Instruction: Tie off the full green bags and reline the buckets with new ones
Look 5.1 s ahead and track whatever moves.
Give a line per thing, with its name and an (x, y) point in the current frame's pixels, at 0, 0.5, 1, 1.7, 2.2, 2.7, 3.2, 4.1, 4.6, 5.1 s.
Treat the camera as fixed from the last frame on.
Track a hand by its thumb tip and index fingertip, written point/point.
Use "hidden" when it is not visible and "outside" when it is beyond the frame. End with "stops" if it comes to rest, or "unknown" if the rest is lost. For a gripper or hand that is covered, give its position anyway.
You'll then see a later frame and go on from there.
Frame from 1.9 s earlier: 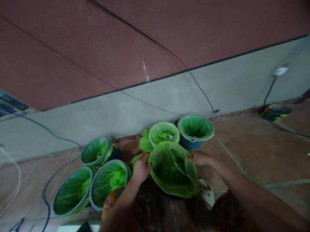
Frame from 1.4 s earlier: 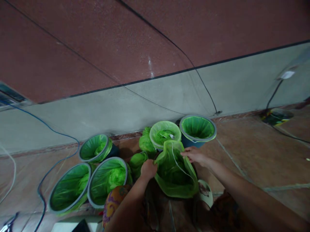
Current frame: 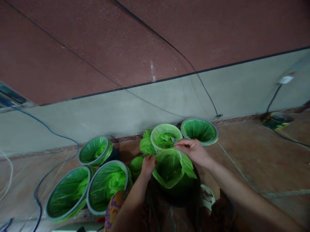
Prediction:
filled green drawstring bag: (173, 169) (175, 172) (176, 174) (177, 175) (180, 178) (174, 177) stops
left hand: (154, 157)/(158, 160) (160, 164)/(163, 157) (159, 164)/(161, 156) (167, 154)/(171, 158) (180, 169)/(182, 173) (169, 157)/(170, 164) (170, 164)/(176, 162) (169, 159)/(175, 157) (168, 156)/(171, 157) (167, 161)/(169, 163)
right hand: (176, 146)/(173, 148) (163, 171)/(163, 172) (166, 164)/(166, 168) (173, 138)/(173, 141) (172, 138)/(170, 137) (176, 163)/(174, 165) (175, 159)/(173, 160) (174, 161)/(168, 161) (173, 153)/(170, 155) (183, 151)/(181, 154)

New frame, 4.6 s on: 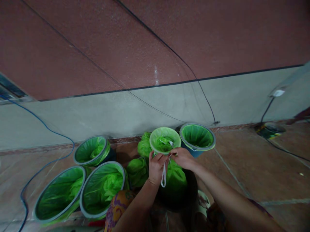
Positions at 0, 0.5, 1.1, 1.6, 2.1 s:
right hand: (172, 156)/(169, 159) (182, 155)/(180, 158) (173, 159)/(175, 166) (168, 149)/(166, 158) (170, 164)/(171, 169)

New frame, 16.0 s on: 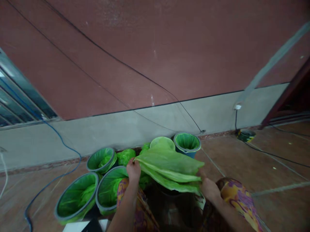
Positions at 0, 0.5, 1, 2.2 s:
empty green plastic bag: (170, 169) (170, 172) (182, 141) (191, 165)
left hand: (136, 160)/(138, 159) (144, 165)/(145, 161) (130, 145)/(130, 135) (176, 161)/(178, 163)

